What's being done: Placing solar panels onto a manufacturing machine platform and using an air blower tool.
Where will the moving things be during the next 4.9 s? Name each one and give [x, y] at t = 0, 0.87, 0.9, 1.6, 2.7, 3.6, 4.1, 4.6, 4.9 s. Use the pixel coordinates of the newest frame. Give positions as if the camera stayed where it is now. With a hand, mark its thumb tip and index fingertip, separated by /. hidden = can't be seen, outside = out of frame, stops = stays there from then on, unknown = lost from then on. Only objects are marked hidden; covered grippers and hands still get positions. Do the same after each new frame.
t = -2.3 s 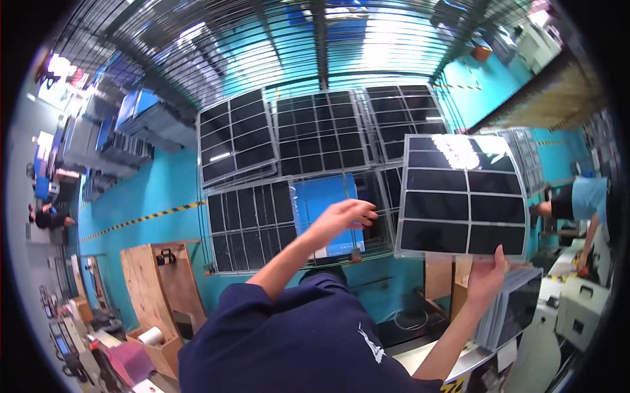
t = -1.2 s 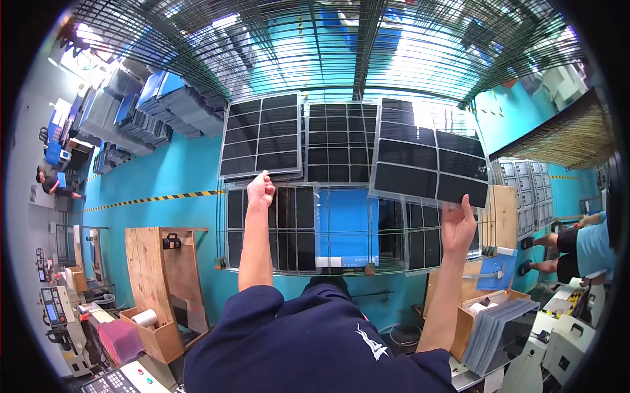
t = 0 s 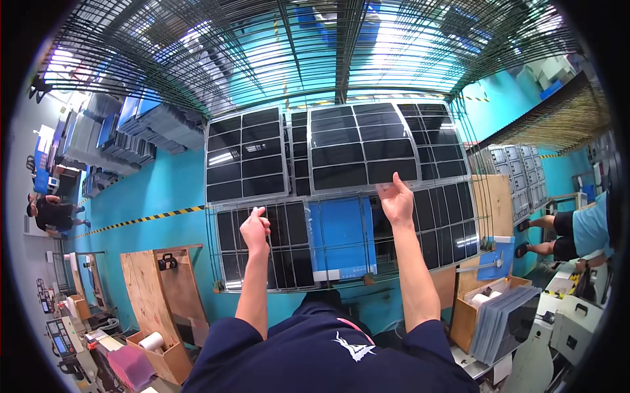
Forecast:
black solar panel sheet: [359, 143] [347, 150] stops
left hand: [255, 208]/[265, 210] [277, 220]/[280, 216] [277, 219]/[280, 215] [461, 251]/[458, 253] outside [459, 350]/[448, 354] [454, 331]/[444, 335] [449, 333]/[439, 338] [448, 328]/[440, 333]
right hand: [397, 173]/[396, 173] [372, 175]/[364, 177] [373, 176]/[364, 178] [435, 353]/[438, 341] [418, 390]/[418, 375] outside outside outside outside

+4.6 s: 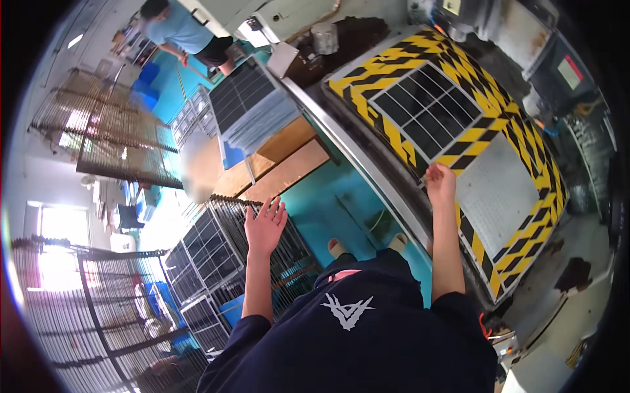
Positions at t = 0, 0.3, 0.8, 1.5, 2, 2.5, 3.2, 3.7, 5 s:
black solar panel sheet: [426, 109] [426, 110] [415, 61] [205, 69] [157, 274] [171, 280] [182, 270] [167, 266] hidden
orange air blower gun: [483, 325] hidden hidden hidden hidden hidden hidden hidden [483, 309]
left hand: [249, 207]/[271, 199] [245, 213]/[266, 203] [214, 218]/[232, 203] [177, 234]/[190, 217] [173, 303]/[169, 292] [175, 296]/[174, 295] [181, 288]/[183, 282] [172, 238]/[175, 231] [380, 23]/[438, 33]
right hand: [438, 163]/[438, 163] [440, 151]/[439, 155] [452, 73]/[450, 73] [205, 15]/[206, 20] [137, 209]/[142, 214] [219, 160]/[225, 165] [293, 126]/[295, 134] [393, 186]/[387, 180] [471, 302]/[467, 298]

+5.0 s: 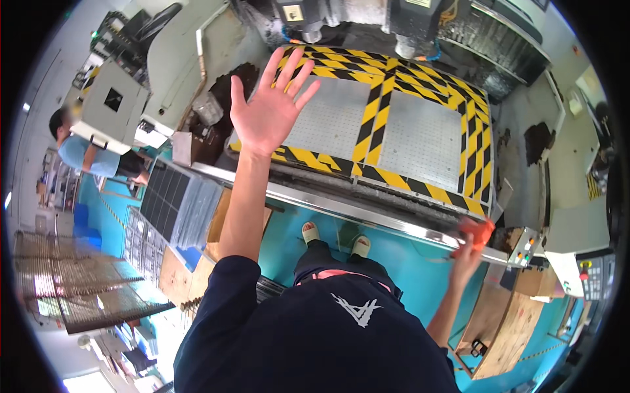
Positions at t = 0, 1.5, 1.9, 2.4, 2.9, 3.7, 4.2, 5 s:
orange air blower gun: [477, 234] [409, 190] [452, 209] [314, 168] [313, 106] [380, 158] [401, 167] [422, 145]
right hand: [464, 237]/[459, 237] [398, 192]/[411, 218] [445, 204]/[449, 234] [307, 168]/[313, 193] [305, 109]/[314, 131] [376, 167]/[392, 173] [398, 178]/[412, 185] [415, 149]/[424, 163]

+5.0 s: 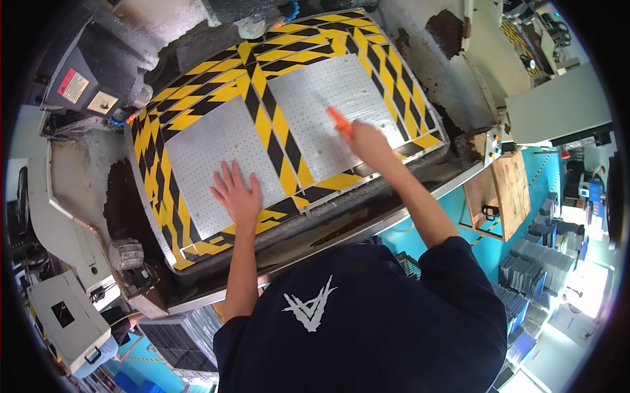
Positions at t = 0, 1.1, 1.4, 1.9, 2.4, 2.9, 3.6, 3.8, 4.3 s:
orange air blower gun: [341, 122] [217, 163] [257, 193] [312, 227] [336, 235] [348, 220] [263, 258] [269, 262] [268, 185]
left hand: [253, 176]/[234, 162] [231, 192]/[218, 178] [209, 199]/[201, 190] [219, 185]/[203, 177] [218, 184]/[201, 176] [236, 212]/[211, 198] [201, 210]/[184, 198] [209, 180]/[194, 169] [215, 171]/[196, 162]
right hand: [338, 134]/[354, 137] [223, 170]/[239, 161] [259, 202]/[277, 192] [317, 239]/[332, 227] [336, 247]/[354, 245] [345, 233]/[353, 241] [262, 273]/[285, 273] [268, 273]/[289, 274] [268, 197]/[290, 200]

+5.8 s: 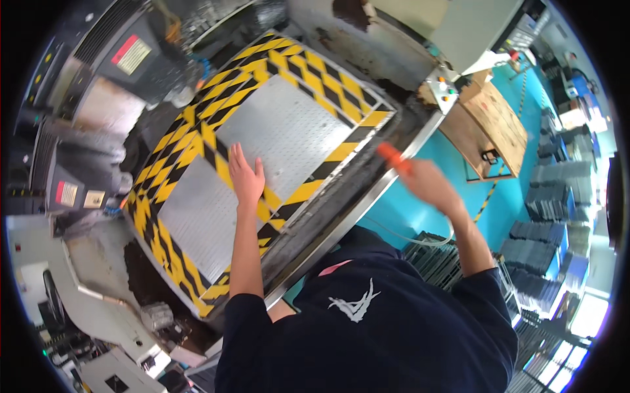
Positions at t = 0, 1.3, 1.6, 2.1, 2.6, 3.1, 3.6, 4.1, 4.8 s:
orange air blower gun: [394, 158] [386, 158] [310, 219] [266, 264] [262, 248] [272, 181] [337, 103] [251, 209] [235, 355]
left hand: [256, 160]/[236, 145] [226, 251]/[193, 236] [222, 266]/[189, 250] [206, 269]/[182, 263] [204, 232]/[190, 225] unknown
right hand: [386, 171]/[400, 182] [381, 159]/[401, 182] [309, 227]/[338, 235] [266, 274]/[289, 267] [260, 261]/[285, 255] [272, 186]/[293, 191] [327, 112]/[345, 129] [254, 215]/[279, 215] [245, 359]/[249, 339]

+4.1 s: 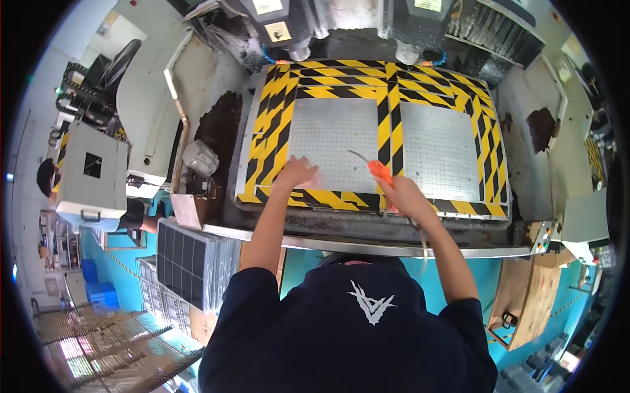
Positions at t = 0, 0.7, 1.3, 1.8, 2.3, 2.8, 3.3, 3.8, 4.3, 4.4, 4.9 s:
orange air blower gun: [381, 174] [242, 253] [224, 259] [214, 264] [235, 249] [223, 263] [181, 260] [207, 319] [268, 283] [272, 285] [270, 295]
left hand: [315, 168]/[303, 156] [175, 281]/[177, 272] [188, 266]/[190, 263] [179, 287]/[178, 302] [189, 273]/[179, 273] [190, 278]/[192, 273] [287, 304]/[290, 300] [235, 297]/[208, 294] [281, 286]/[271, 266] [284, 290]/[279, 273] [285, 298]/[281, 285]
right hand: [381, 180]/[392, 199] [250, 265]/[270, 255] [230, 270]/[250, 256] [214, 265]/[231, 258] [239, 263]/[257, 248] [226, 277]/[246, 264] [186, 268]/[197, 255] [214, 319]/[201, 308] [84, 64]/[113, 85] [84, 63]/[101, 87] [130, 51]/[116, 88]

